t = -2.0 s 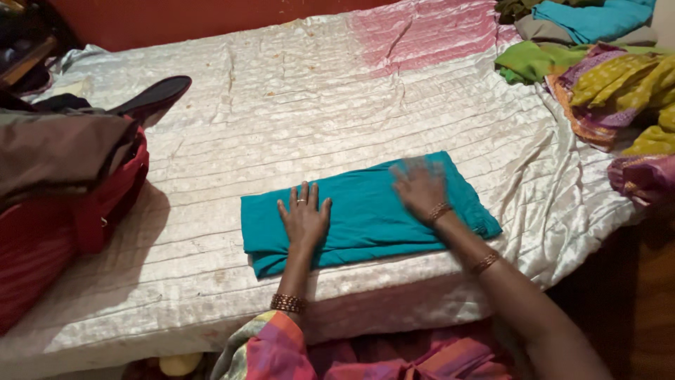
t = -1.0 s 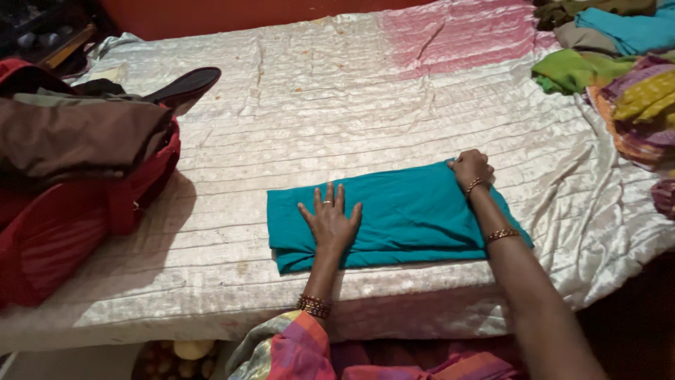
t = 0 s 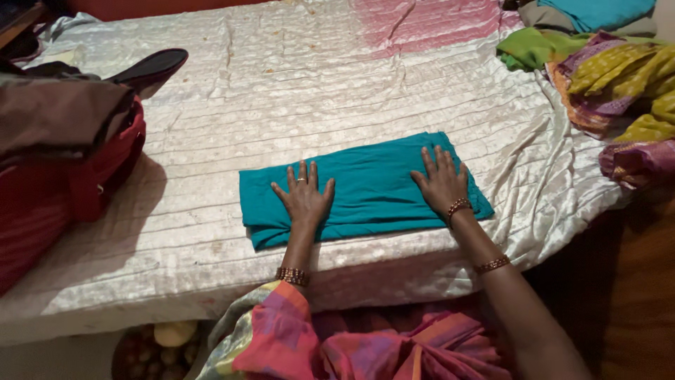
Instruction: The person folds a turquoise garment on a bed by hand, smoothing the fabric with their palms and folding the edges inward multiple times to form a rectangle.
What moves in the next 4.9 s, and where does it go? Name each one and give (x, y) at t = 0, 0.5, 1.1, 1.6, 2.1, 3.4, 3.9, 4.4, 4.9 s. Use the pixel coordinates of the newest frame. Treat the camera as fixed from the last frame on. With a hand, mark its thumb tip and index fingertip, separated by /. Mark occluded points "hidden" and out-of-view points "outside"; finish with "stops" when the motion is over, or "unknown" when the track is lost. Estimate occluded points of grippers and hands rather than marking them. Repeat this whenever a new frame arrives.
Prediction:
turquoise garment: (365, 193) (365, 193) (365, 193) (367, 195) (363, 195) (363, 195) (358, 194) (354, 191) (361, 172)
left hand: (332, 180)/(311, 161) (399, 234)/(394, 212) (279, 238)/(277, 213) (272, 240)/(277, 237) (330, 204)/(307, 182) (335, 210)/(316, 188) (341, 228)/(329, 198) (286, 226)/(289, 215) (252, 151)/(252, 140)
right hand: (413, 174)/(425, 149) (414, 174)/(426, 149) (418, 174)/(429, 150) (429, 175)/(433, 152) (365, 196)/(366, 172) (449, 181)/(458, 161) (448, 201)/(444, 186) (459, 216)/(441, 209) (440, 55)/(455, 17)

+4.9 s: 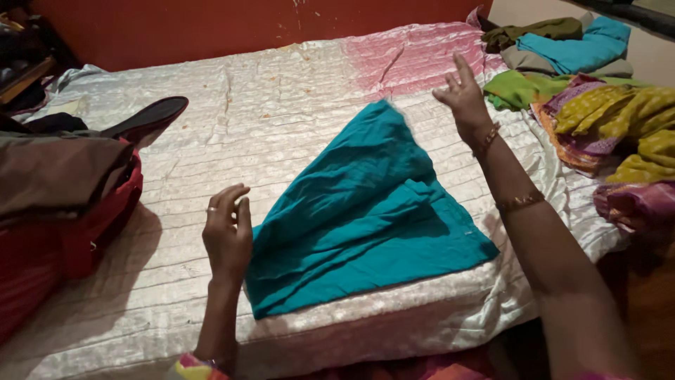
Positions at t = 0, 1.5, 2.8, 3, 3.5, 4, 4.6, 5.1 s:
turquoise garment: (361, 224) (307, 248) (304, 250) (310, 247) (332, 269) (403, 322) outside outside
left hand: (248, 204)/(248, 192) (7, 274)/(1, 262) (286, 250)/(286, 236) (321, 267)/(320, 232) (286, 288)/(277, 257) (220, 284)/(221, 291) (500, 288)/(492, 235) (510, 318)/(519, 274)
right hand: (432, 103)/(444, 69) (426, 216)/(435, 187) (430, 212)/(430, 198) (433, 258)/(431, 254) (541, 306)/(538, 297) (636, 216)/(627, 201) outside/(662, 178) (597, 336)/(547, 239)

